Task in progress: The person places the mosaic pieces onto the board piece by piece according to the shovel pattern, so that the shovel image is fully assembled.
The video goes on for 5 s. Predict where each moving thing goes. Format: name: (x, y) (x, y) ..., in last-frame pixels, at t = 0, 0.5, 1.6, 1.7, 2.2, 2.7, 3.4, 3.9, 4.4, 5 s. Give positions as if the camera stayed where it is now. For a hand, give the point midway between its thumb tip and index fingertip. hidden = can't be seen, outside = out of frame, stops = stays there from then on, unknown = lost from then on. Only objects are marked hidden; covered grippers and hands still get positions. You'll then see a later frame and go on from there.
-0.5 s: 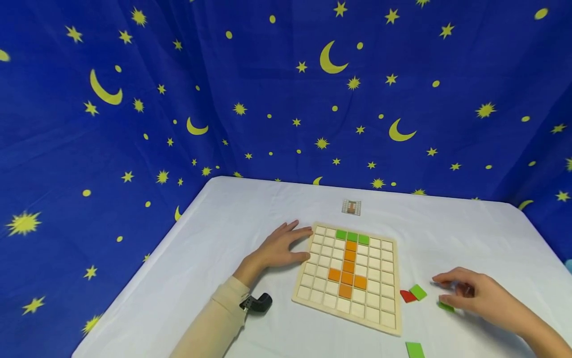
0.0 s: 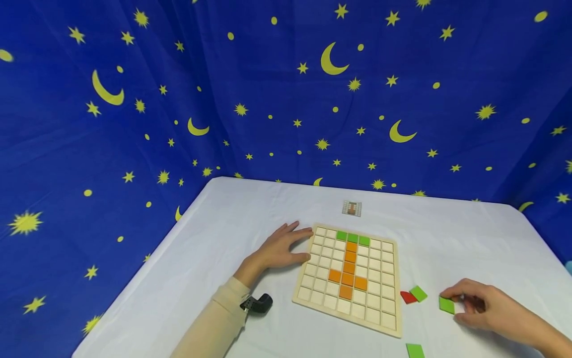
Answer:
green square tile: (446, 304) (446, 305) (418, 297) (413, 294) (386, 288) (368, 287) (346, 285) (336, 289) stops
green square tile: (415, 351) (415, 351) (415, 351) (415, 351) (415, 351) (415, 351) (408, 348) (404, 346) stops
right hand: (445, 308) (443, 308) (415, 297) (410, 296) (383, 289) (364, 288) (342, 286) (332, 291) stops

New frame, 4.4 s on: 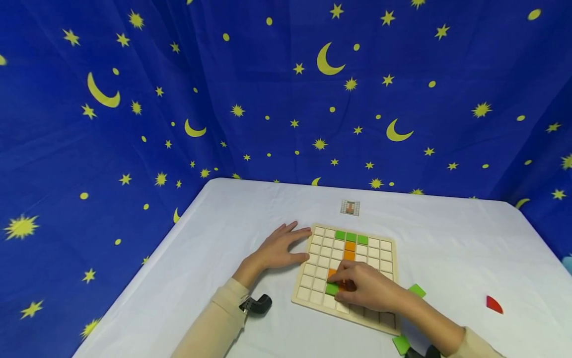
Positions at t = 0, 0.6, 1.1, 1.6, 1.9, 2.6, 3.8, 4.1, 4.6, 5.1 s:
green square tile: (401, 344) (401, 344) (401, 344) (401, 344) (401, 344) (401, 344) (411, 342) (413, 332) stops
right hand: (328, 291) (328, 290) (328, 289) (333, 287) (349, 292) (374, 304) (397, 318) (403, 314) (408, 325) (411, 329)

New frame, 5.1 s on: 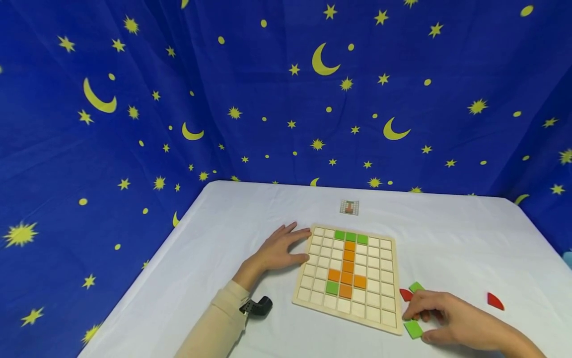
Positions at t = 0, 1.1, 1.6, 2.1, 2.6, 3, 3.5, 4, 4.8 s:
green square tile: (413, 328) (411, 320) (408, 310) (398, 301) (385, 293) (375, 294) (359, 295) stops
right hand: (412, 328) (408, 322) (404, 311) (395, 301) (382, 294) (372, 295) (357, 296) stops

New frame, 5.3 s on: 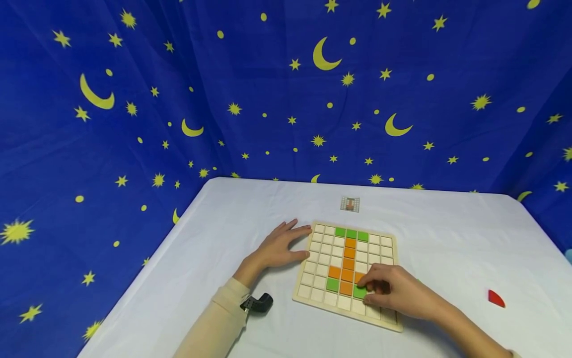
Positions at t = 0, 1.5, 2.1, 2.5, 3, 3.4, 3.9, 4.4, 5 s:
green square tile: (419, 284) (419, 284) (419, 289) (419, 289) (418, 288) (416, 287) (409, 284) (395, 282) (380, 281)
right hand: (359, 293) (410, 283) (419, 289) (416, 289) (415, 291) (414, 289) (406, 286) (392, 284) (378, 282)

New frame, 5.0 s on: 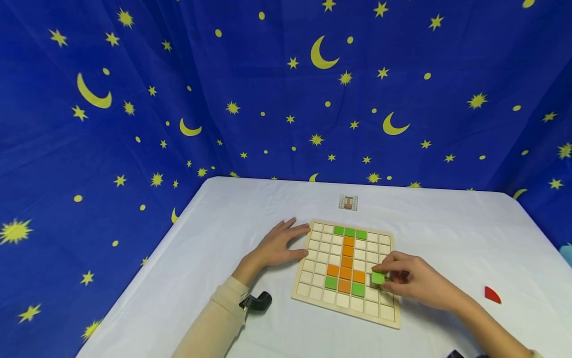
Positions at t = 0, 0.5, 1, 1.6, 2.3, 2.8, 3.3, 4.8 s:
green square tile: (378, 278) (369, 280) (359, 284) (351, 289) (342, 299) stops
right hand: (376, 279) (367, 282) (358, 286) (347, 291) (338, 302) (339, 303) (345, 297) (400, 283)

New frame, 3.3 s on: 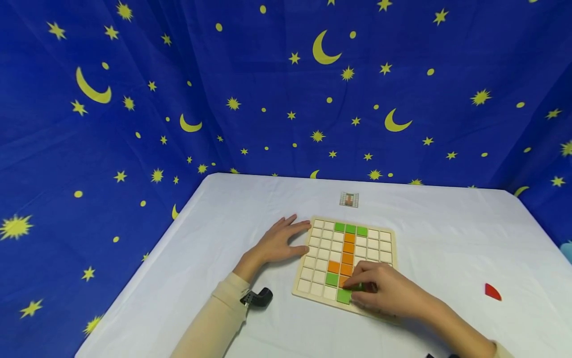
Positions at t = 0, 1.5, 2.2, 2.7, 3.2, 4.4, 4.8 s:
right hand: (346, 294) (400, 280) (404, 288) stops

